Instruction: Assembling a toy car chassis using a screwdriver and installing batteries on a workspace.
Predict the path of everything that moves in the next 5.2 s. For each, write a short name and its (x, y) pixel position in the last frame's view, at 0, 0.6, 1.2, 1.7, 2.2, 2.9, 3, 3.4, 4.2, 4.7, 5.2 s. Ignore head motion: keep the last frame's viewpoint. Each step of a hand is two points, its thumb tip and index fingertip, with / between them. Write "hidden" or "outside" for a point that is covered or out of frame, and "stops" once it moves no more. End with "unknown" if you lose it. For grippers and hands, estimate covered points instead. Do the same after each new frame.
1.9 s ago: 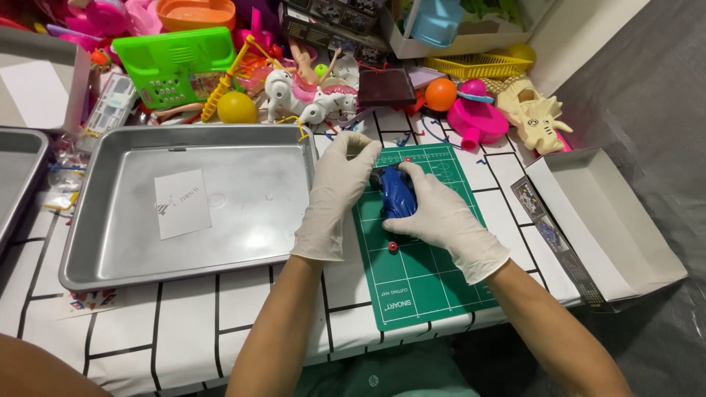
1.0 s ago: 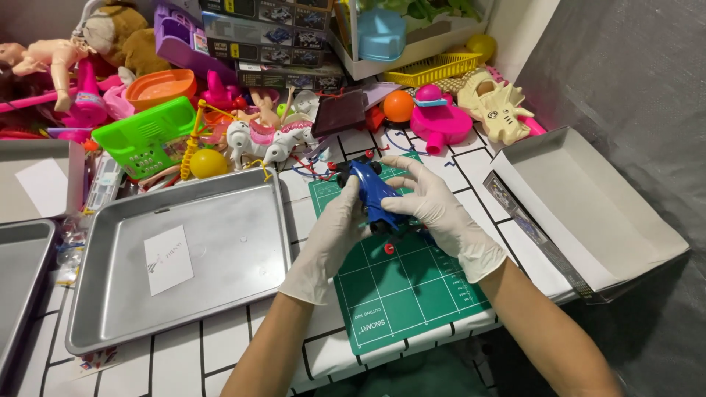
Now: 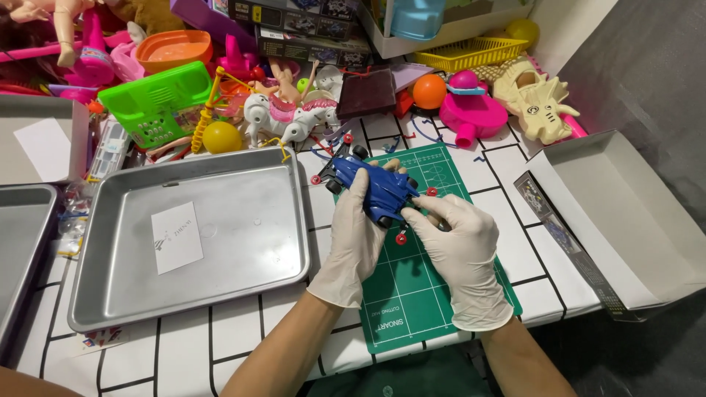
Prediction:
black toy car chassis with red rollers: (374, 193) (376, 195) (376, 197) (379, 200) (386, 207) (386, 201) (388, 200) (394, 204) (418, 196) (416, 191) (407, 192)
blue toy car body shell: (377, 187) (380, 188) (380, 192) (382, 193) (396, 195) (437, 191) (434, 194) hidden hidden hidden hidden
blue and white AA battery: hidden hidden hidden hidden hidden (378, 197) (382, 196) (391, 204) (414, 188) (413, 180) hidden
black plastic battery clip: hidden hidden hidden hidden hidden (382, 194) (385, 194) (391, 201) (414, 186) hidden hidden
small black body latch: hidden hidden (408, 208) hidden hidden (390, 273) stops
left hand: (362, 168)/(378, 160) (365, 168)/(381, 163) (367, 168)/(381, 164) (356, 167)/(382, 164) (348, 174)/(393, 171) (340, 172)/(395, 172) (345, 172)/(398, 172) (362, 169)/(398, 172) (402, 190)/(424, 178) (415, 198)/(424, 168) (405, 192)/(408, 166)
right hand: (406, 209)/(414, 200) (413, 204)/(411, 201) (417, 209)/(419, 208) (408, 235)/(420, 190) (396, 225)/(399, 175) (434, 196)/(439, 169) (420, 199)/(409, 183) (400, 194)/(395, 192) (424, 178)/(417, 173) (407, 189)/(413, 177) (405, 192)/(398, 178)

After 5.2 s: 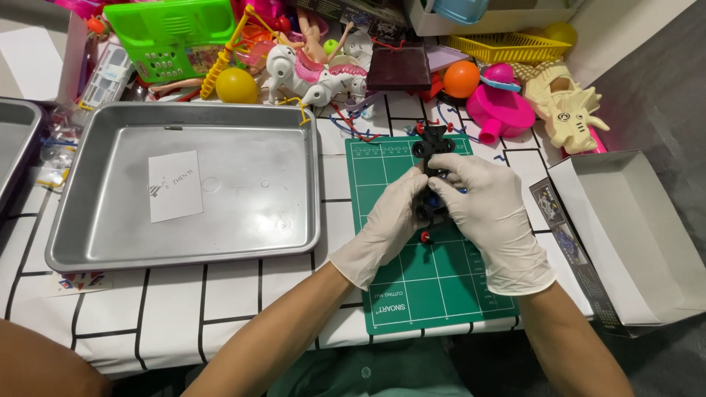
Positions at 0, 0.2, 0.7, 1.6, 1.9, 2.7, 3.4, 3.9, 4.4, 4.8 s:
black toy car chassis with red rollers: (430, 180) (428, 182) (426, 182) (435, 194) (428, 195) (429, 190) (431, 190) (433, 186) (411, 165) (390, 148)
blue and white AA battery: hidden hidden hidden hidden hidden hidden hidden (432, 177) (405, 159) (382, 139)
blue and white AA battery: hidden hidden hidden hidden hidden hidden hidden hidden (417, 157) (393, 140)
black plastic battery clip: hidden hidden hidden hidden hidden hidden hidden hidden (471, 168) (443, 193)
left hand: (431, 179)/(435, 153) (429, 179)/(433, 155) (435, 173)/(434, 154) (432, 177)/(438, 167) (434, 176)/(430, 165) (420, 180)/(429, 167) (419, 182)/(430, 168) (423, 177)/(435, 165) (398, 149)/(431, 154) (396, 142)/(400, 131)
right hand: (430, 179)/(427, 164) (432, 180)/(428, 167) (433, 174)/(427, 166) (446, 178)/(455, 178) (447, 183)/(448, 171) (425, 181)/(436, 178) (427, 182)/(430, 170) (441, 181)/(437, 164) (472, 162)/(470, 153) (452, 189)/(437, 182)

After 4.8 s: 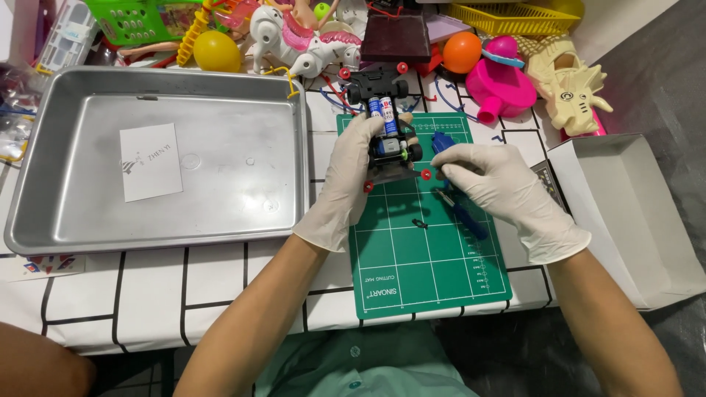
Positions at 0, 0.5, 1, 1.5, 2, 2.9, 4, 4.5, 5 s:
black toy car chassis with red rollers: (384, 124) (386, 126) (395, 134) (409, 149) (407, 154) (414, 158) (418, 167) (418, 179) (431, 160)
blue and white AA battery: (376, 114) (379, 116) (390, 126) (406, 141) (403, 133) hidden hidden hidden (319, 132)
blue and white AA battery: (388, 115) (390, 117) (401, 126) (417, 140) (419, 145) (424, 156) (426, 165) (433, 175) hidden
black plastic battery clip: (439, 173) (420, 189) (422, 208) stops
left hand: (391, 117)/(395, 106) (391, 114)/(387, 101) (388, 114)/(405, 122) (387, 120)/(406, 128) (389, 126)/(409, 136) (404, 127)/(432, 159) (409, 137)/(429, 161) (415, 150)/(430, 169) (405, 145)/(414, 129)
right hand: (448, 169)/(433, 162) (419, 196)/(410, 188) (446, 144)/(442, 134) (410, 152)/(408, 131) (417, 137)/(399, 136) (472, 149)/(446, 148) (448, 157)/(420, 153) (444, 167)/(428, 159) (324, 130)/(308, 122)

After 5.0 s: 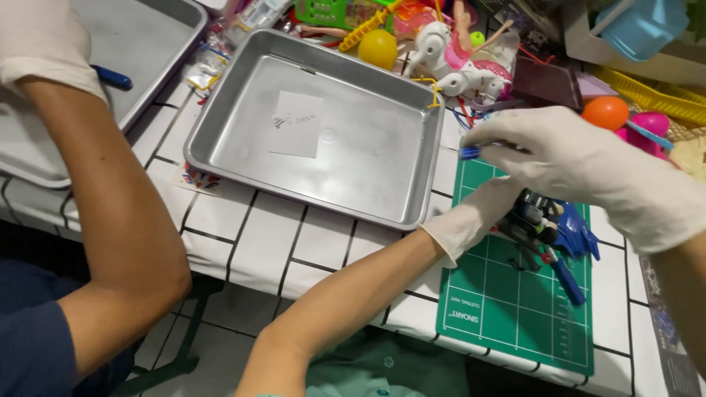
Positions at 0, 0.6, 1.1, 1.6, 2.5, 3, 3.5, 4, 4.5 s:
black toy car chassis with red rollers: (529, 212) (562, 191) (557, 183) (533, 183) (539, 182) (536, 171) (547, 174) (553, 176) (535, 178)
blue toy car body shell: (571, 230) (571, 230) (571, 230) (571, 230) (571, 230) (571, 230) (575, 214) (573, 214) (572, 187)
blue and white AA battery: (470, 152) (309, 81) (286, 66) stops
white-backed sticker sheet: (297, 124) (297, 124) (297, 124) (305, 159) outside outside stops
left hand: (508, 189)/(523, 176) (487, 163)/(492, 145) (502, 179)/(501, 164) (537, 178)/(536, 174) (538, 161)/(549, 178) (533, 154)/(545, 169) (567, 152)/(546, 164) (580, 157)/(548, 165) (554, 167)/(538, 166)
right hand: (487, 152)/(467, 140) (313, 70)/(299, 74) (310, 103)/(293, 90) (320, 168)/(309, 152) outside outside (565, 234)/(582, 201) (558, 233)/(579, 183) (568, 210)/(584, 175)

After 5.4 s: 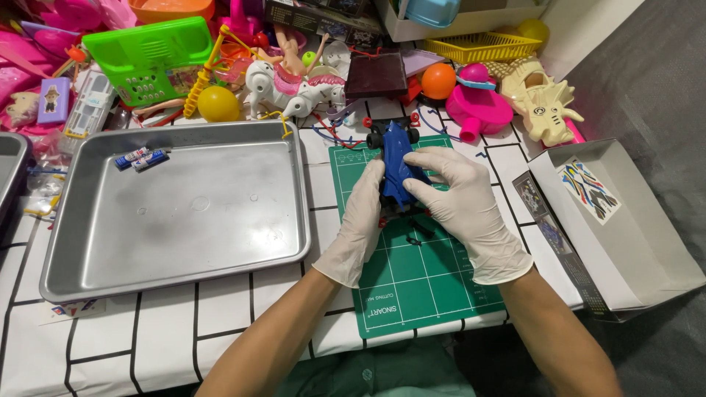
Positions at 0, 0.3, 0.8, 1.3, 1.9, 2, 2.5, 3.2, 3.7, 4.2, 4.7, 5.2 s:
black toy car chassis with red rollers: (392, 171) (392, 168) (393, 174) (395, 176) (377, 162) (375, 159) (369, 156) (379, 166) (385, 173) (385, 179) (367, 167) (362, 163)
blue toy car body shell: (400, 163) (400, 160) (397, 165) (398, 165) (380, 155) (377, 152) (373, 150) (386, 160) (389, 144) (389, 155) (438, 159) (426, 182)
left hand: (383, 160)/(396, 155) (385, 161)/(398, 152) (398, 162)/(394, 155) (396, 164)/(395, 159) (381, 154)/(375, 151) (378, 151)/(372, 150) (376, 148)/(373, 146) (371, 142)/(379, 146) (357, 140)/(394, 152) (357, 145)/(376, 155) (327, 150)/(342, 154) (329, 144)/(341, 142)
right hand: (404, 180)/(405, 153) (401, 176)/(401, 148) (410, 189)/(404, 158) (412, 187)/(402, 165) (437, 219)/(430, 216) (426, 239)/(421, 234) (416, 239)/(412, 230) (403, 183)/(401, 162) (415, 154)/(412, 135) (415, 165)/(415, 149) (464, 173)/(470, 158) (434, 235)/(423, 225)

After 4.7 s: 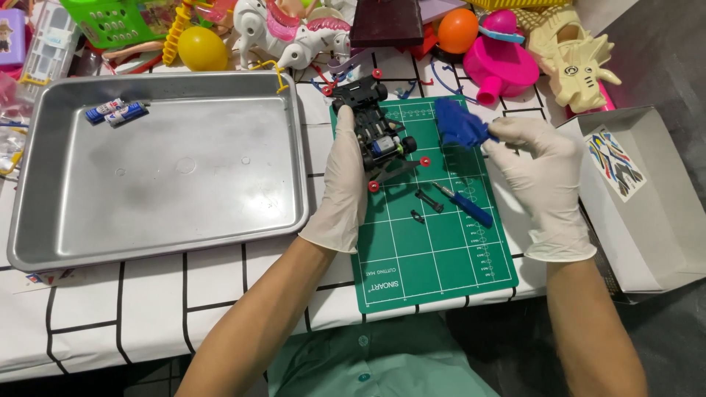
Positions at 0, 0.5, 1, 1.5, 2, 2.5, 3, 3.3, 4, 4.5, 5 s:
black toy car chassis with red rollers: (374, 130) (369, 125) (384, 129) (404, 140) (406, 142) (408, 142) (411, 140) (409, 140) (413, 142) stops
blue toy car body shell: (460, 124) (442, 150) stops
black plastic battery clip: (429, 201) (427, 199) (437, 194) (401, 139) (398, 132) (398, 132) (397, 128) (397, 130) (405, 130) (408, 133) (409, 134)
left hand: (331, 109)/(346, 114) (333, 101)/(346, 100) (334, 123)/(359, 113) (360, 113)/(390, 112) (371, 115)/(401, 120) (373, 102)/(401, 103) (342, 103)/(394, 110) (345, 98)/(391, 108) (408, 129)/(398, 119) (418, 131)/(413, 117) (410, 133)/(418, 121)
right hand: (484, 142)/(493, 124) (444, 208)/(433, 198) (454, 206)/(442, 196) (413, 156)/(418, 129) (410, 133)/(409, 118) (415, 134)/(412, 119) (414, 130)/(413, 118) (414, 129)/(415, 117) (415, 134)/(416, 122) (425, 131)/(419, 129) (428, 134)/(425, 125)

